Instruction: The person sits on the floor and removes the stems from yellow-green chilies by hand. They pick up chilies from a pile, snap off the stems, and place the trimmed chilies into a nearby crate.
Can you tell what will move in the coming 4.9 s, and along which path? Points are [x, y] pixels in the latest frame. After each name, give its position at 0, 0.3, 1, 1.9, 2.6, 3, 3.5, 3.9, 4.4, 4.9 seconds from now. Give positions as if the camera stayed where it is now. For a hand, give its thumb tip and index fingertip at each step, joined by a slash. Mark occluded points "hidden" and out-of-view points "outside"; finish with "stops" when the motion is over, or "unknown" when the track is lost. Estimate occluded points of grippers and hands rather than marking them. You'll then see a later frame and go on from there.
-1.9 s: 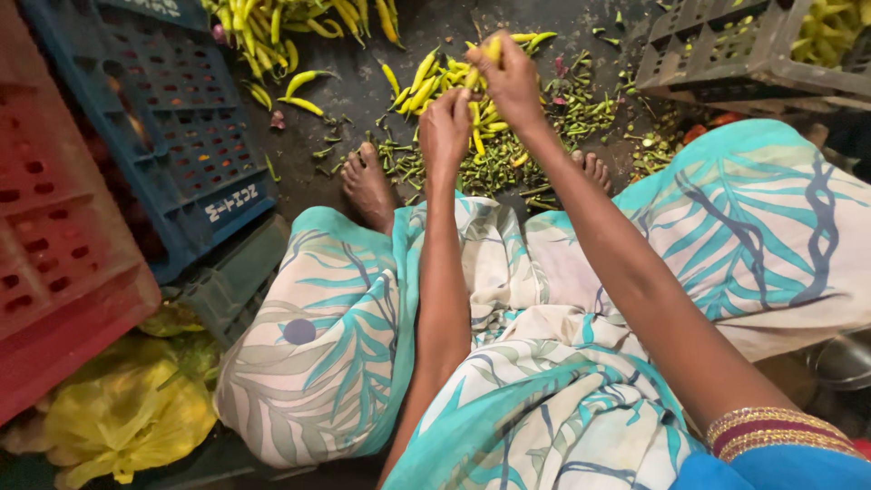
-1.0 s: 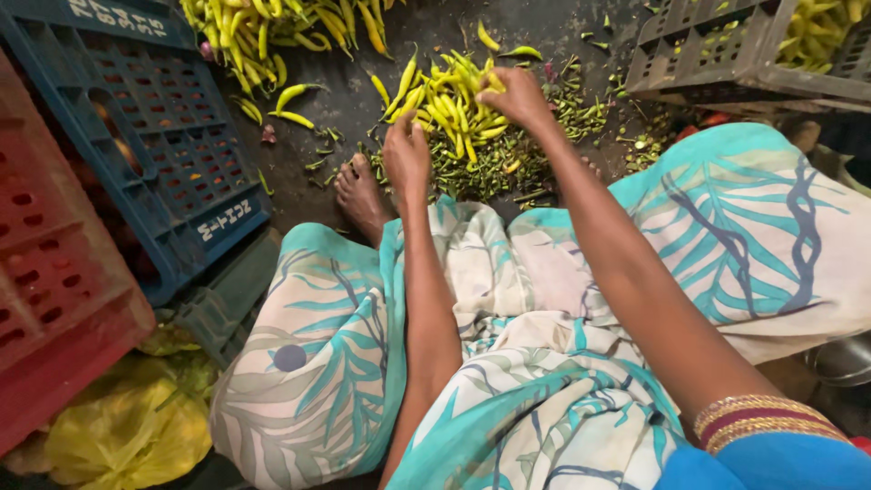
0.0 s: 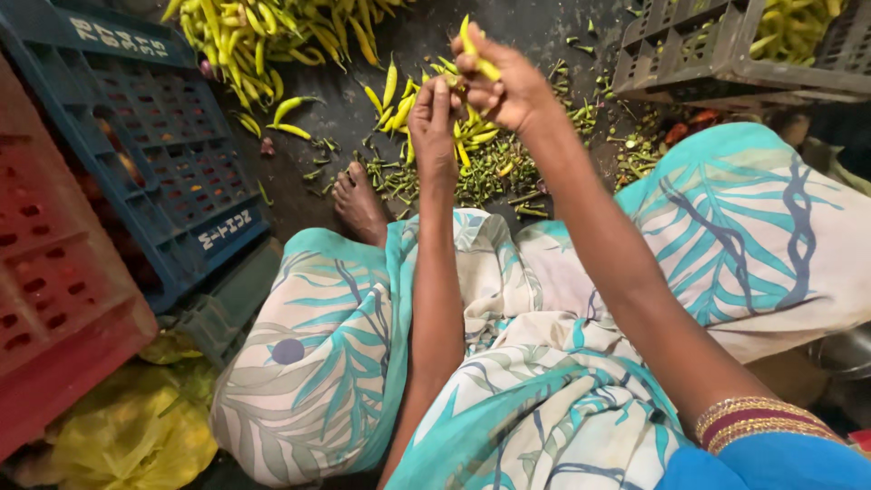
handful of yellow-green chilies: hidden hidden hidden [402, 44] [484, 92] [442, 91] [438, 54] [466, 35] [463, 68] [485, 66]
left hand: [441, 90]/[454, 88] [370, 112]/[358, 101] [426, 115]/[411, 104] [375, 43]/[391, 51] [401, 76]/[400, 63] [425, 73]/[422, 86] [390, 71]/[399, 78] [439, 80]/[445, 85] [451, 87]/[461, 99] [439, 97]/[447, 90]
right hand: [476, 31]/[461, 50] outside [454, 109]/[457, 102] [411, 39]/[408, 51] [477, 96]/[480, 75] [432, 112]/[443, 97] [427, 74]/[430, 59] [447, 35]/[447, 50] [463, 31]/[453, 35] [494, 32]/[483, 40]

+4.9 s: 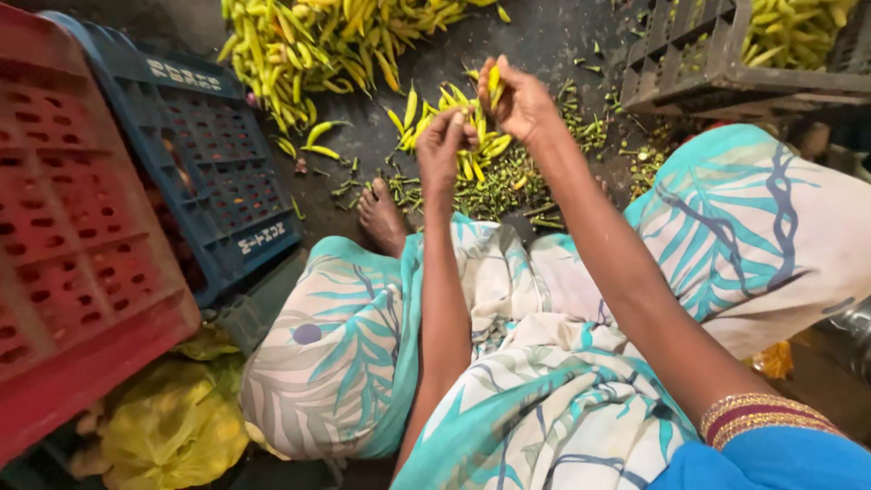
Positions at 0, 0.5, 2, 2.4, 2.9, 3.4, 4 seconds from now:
handful of yellow-green chilies: [495, 84] [504, 108] [476, 102] [453, 108] [467, 77] [521, 96] [491, 95]
left hand: [451, 116]/[458, 109] [436, 143]/[429, 132] [455, 123]/[445, 112] [436, 107]/[440, 116] [441, 101]/[450, 109] [443, 113]/[448, 118] [449, 111]/[437, 101]
right hand: [504, 53]/[493, 60] [500, 123]/[501, 105] [469, 114]/[466, 94] [447, 117]/[444, 96] [448, 81]/[445, 80] [494, 97]/[494, 85] [476, 109]/[484, 95]

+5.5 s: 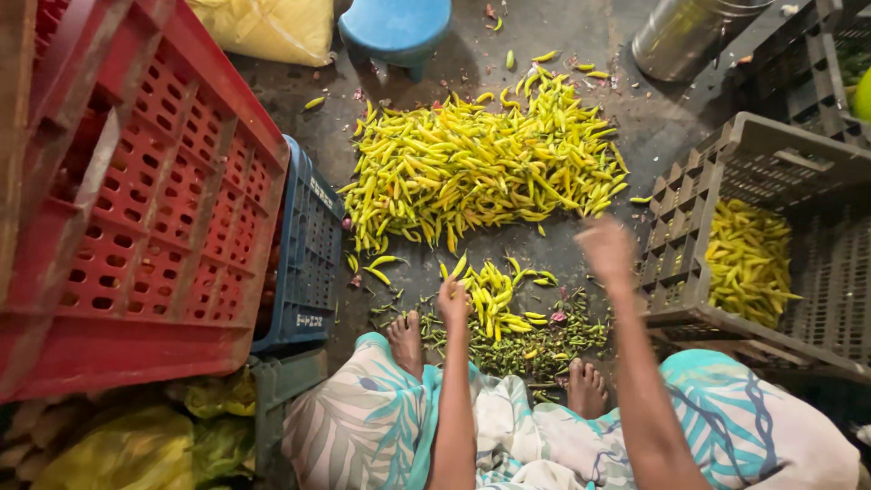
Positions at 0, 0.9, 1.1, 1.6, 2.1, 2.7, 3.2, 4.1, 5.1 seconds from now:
handful of yellow-green chilies: hidden hidden [513, 284] [522, 288] [523, 290] [507, 305] [614, 282] hidden hidden
left hand: [461, 283]/[454, 275] [498, 303]/[496, 295] [483, 289]/[486, 286] [491, 297]/[495, 289] [513, 300]/[511, 296] [508, 310]/[503, 304] [526, 331]/[521, 328] [481, 307]/[479, 298] [498, 313]/[501, 311]
right hand: [584, 242]/[592, 228] [500, 295]/[502, 294] [508, 289]/[509, 275] [533, 280]/[525, 268] [534, 277]/[527, 271] [507, 296]/[511, 293] [582, 275]/[583, 280] unknown

